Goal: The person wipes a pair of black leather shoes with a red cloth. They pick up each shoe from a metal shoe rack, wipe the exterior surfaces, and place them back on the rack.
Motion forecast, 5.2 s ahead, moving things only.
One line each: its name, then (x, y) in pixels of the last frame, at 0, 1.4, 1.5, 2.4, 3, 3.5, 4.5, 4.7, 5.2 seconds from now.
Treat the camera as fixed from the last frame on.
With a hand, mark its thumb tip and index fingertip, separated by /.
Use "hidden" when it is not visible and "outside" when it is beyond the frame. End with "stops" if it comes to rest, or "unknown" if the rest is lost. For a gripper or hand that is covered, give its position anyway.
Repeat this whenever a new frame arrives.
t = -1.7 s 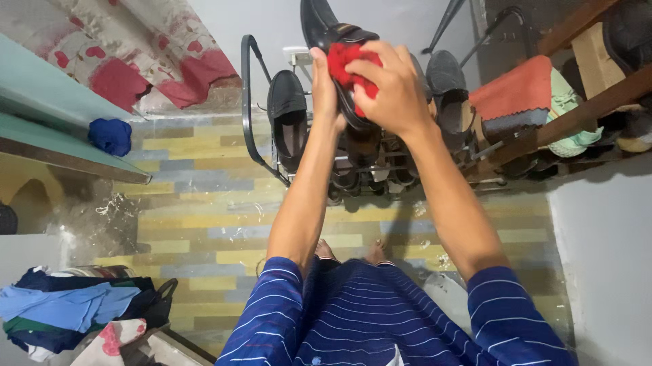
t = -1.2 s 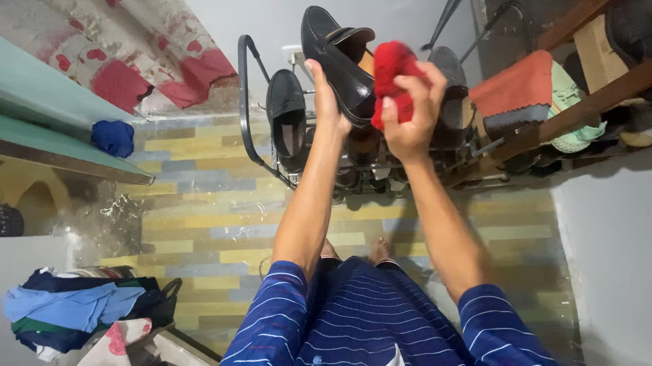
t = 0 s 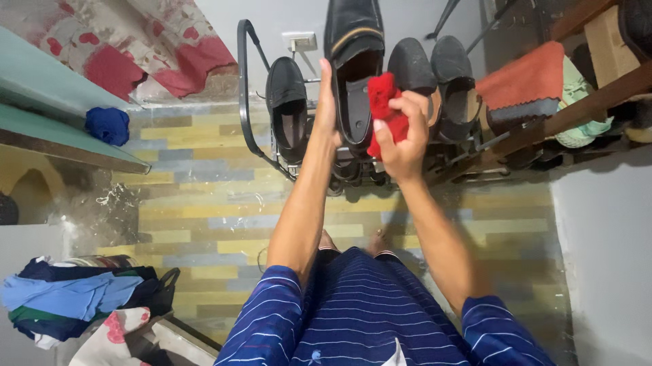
red cloth: (385, 110) (441, 25) (436, 41) (374, 113) (383, 111) (387, 116) (349, 76) (349, 44) (402, 48)
black loafer with tan-striped strap: (354, 63) (379, 109) (377, 100) (337, 64) (343, 55) (343, 58) (354, 41) (364, 33) (362, 71)
left hand: (321, 64)/(364, 66) (350, 101)/(367, 90) (344, 92)/(369, 95) (315, 56)/(359, 47) (305, 54)/(355, 46) (306, 61)/(344, 51) (322, 75)/(344, 52) (336, 83)/(348, 61) (331, 83)/(352, 76)
right hand: (380, 124)/(393, 105) (449, 11)/(435, 1) (450, 9)/outside (375, 128)/(374, 103) (387, 114)/(393, 91) (376, 132)/(381, 112) (345, 94)/(340, 78) (350, 58)/(345, 40) (419, 29)/(420, 12)

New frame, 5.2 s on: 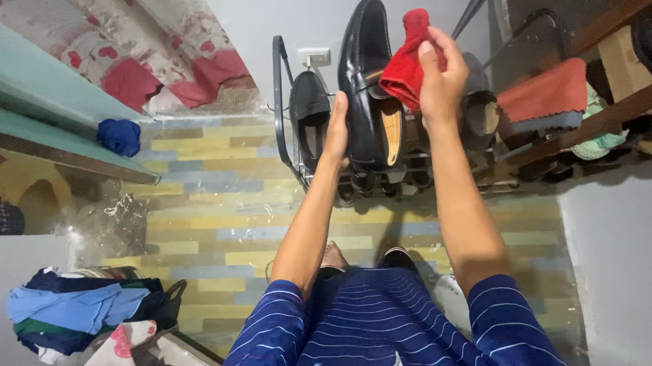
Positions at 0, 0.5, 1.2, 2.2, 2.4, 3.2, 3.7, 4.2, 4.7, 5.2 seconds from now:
red cloth: (410, 64) (412, 94) (406, 72) (418, 36) (412, 52) (404, 148) (389, 165) (398, 159) (400, 121) (386, 120)
black loafer with tan-striped strap: (369, 85) (368, 84) (384, 86) (374, 81) (373, 85) (347, 111) stops
plain black leather loafer: (310, 117) (310, 117) (310, 117) (310, 117) (310, 117) (310, 117) (310, 117) (310, 117) (297, 111) (314, 103)
left hand: (339, 96)/(359, 89) (333, 90)/(363, 87) (367, 103)/(339, 75) (353, 97)/(347, 72) (343, 94)/(350, 77) (334, 114)/(318, 101) (326, 113)/(324, 112) (325, 114)/(318, 117) (307, 103)/(313, 111) (300, 105)/(314, 97)
right hand: (426, 47)/(427, 31) (430, 79)/(422, 64) (408, 74)/(410, 52) (422, 36)/(430, 6) (415, 55)/(423, 26) (400, 137)/(399, 127) (386, 158)/(387, 149) (398, 148)/(399, 138) (425, 105)/(405, 98) (416, 98)/(393, 90)

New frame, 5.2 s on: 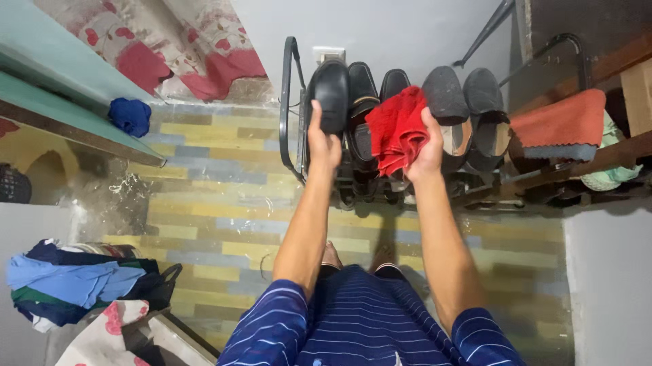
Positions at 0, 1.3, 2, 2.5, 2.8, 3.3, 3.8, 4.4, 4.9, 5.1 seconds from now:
red cloth: (397, 129) (424, 90) (427, 112) (413, 128) (426, 113) (405, 99) (417, 103) (438, 117) (443, 87) (428, 120)
plain black leather loafer: (328, 107) (368, 87) (338, 106) (308, 113) (316, 118) stops
left hand: (314, 105)/(328, 98) (328, 92)/(368, 72) (324, 94)/(329, 85) (316, 93)/(315, 98) (397, 137)/(392, 108) (412, 67)/(409, 29) (420, 70)/(428, 60) (433, 85)/(422, 69) (360, 28)/(362, 34) (329, 31)/(329, 21)
right hand: (429, 111)/(408, 101) (469, 67)/(455, 46) (454, 90)/(454, 78) (447, 102)/(441, 96) (462, 88)/(453, 91) (443, 96)/(455, 88) (415, 90)/(436, 73) (464, 62)/(462, 67) (550, 34)/(545, 33) (534, 82)/(551, 55)

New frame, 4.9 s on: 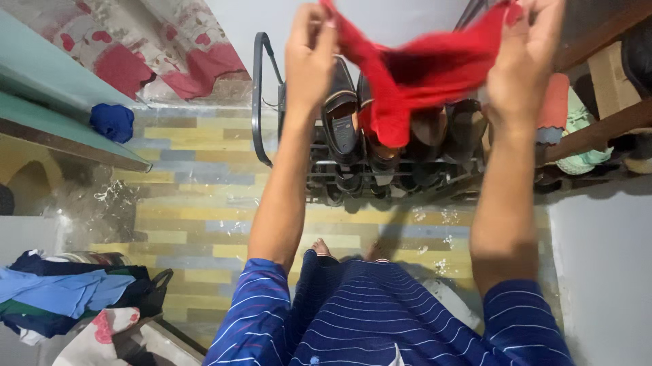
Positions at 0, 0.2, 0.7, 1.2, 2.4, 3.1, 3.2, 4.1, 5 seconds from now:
red cloth: (418, 73) (406, 107) (406, 93) (376, 123) (412, 94) (403, 61) (403, 60) (423, 90) (405, 95)
left hand: (332, 19)/(335, 25) (303, 24)/(303, 14) (269, 24)/(273, 16) (402, 80)/(411, 59) (347, 47)/(342, 43) (318, 19)/(318, 2) (317, 17)/(316, 2) (313, 87)/(322, 77) (359, 95)/(373, 65)
right hand: (516, 14)/(511, 13) (505, 63)/(519, 35) (539, 55)/(545, 53) (474, 83)/(473, 67) (488, 60)/(480, 60) (500, 52)/(505, 42) (506, 49)/(514, 45) (522, 92)/(522, 84) (460, 82)/(450, 69)

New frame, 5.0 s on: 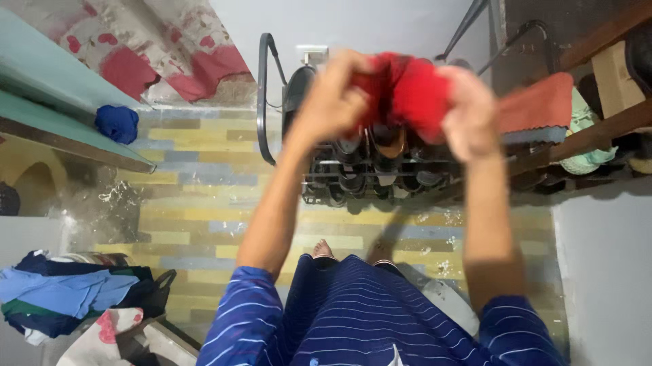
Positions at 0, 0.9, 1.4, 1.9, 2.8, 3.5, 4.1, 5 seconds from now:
red cloth: (402, 94) (383, 121) (398, 99) (408, 106) (392, 43) (426, 54) (482, 44) (431, 42)
plain black leather loafer: (296, 97) (296, 97) (299, 104) (297, 97) (333, 94) (367, 68) (383, 66) (370, 76)
left hand: (357, 93)/(371, 63) (378, 90)/(387, 87) (296, 98)/(308, 116) (295, 99)/(295, 101) (337, 93)/(376, 86) (352, 64)/(398, 48) (359, 62)/(401, 51) (355, 62)/(405, 49)
right hand: (458, 80)/(447, 67) (402, 128)/(389, 107) (426, 100)/(413, 78) (435, 97)/(417, 86) (367, 87)/(388, 55) (423, 84)/(427, 65) (528, 17)/(552, 5) (438, 81)/(441, 45)

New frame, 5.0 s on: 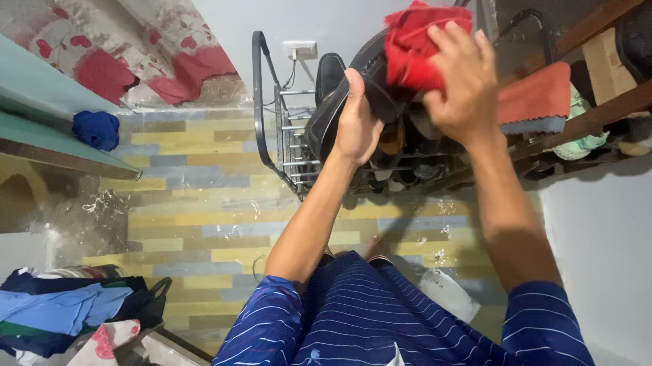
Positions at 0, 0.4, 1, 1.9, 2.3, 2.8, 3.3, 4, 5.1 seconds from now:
red cloth: (423, 46) (404, 56) (467, 79) (390, 97) (518, 60) (410, 110) (410, 103) (432, 90) (447, 58)
plain black leather loafer: (365, 89) (336, 117) (366, 81) (364, 79) (370, 77) (352, 74) (374, 76) (382, 85) (351, 108)
left hand: (347, 71)/(397, 55) (337, 75)/(379, 50) (304, 72)/(367, 53) (301, 77)/(355, 58) (319, 79)/(373, 53) (298, 71)/(347, 48) (307, 81)/(368, 53) (327, 105)/(378, 69) (406, 155)/(407, 123)
right hand: (432, 85)/(433, 49) (388, 96)/(377, 59) (504, 87)/(544, 64) (395, 139)/(385, 126) (489, 84)/(526, 54) (434, 107)/(435, 83) (404, 130)/(409, 99) (426, 104)/(442, 71) (422, 97)/(420, 72)

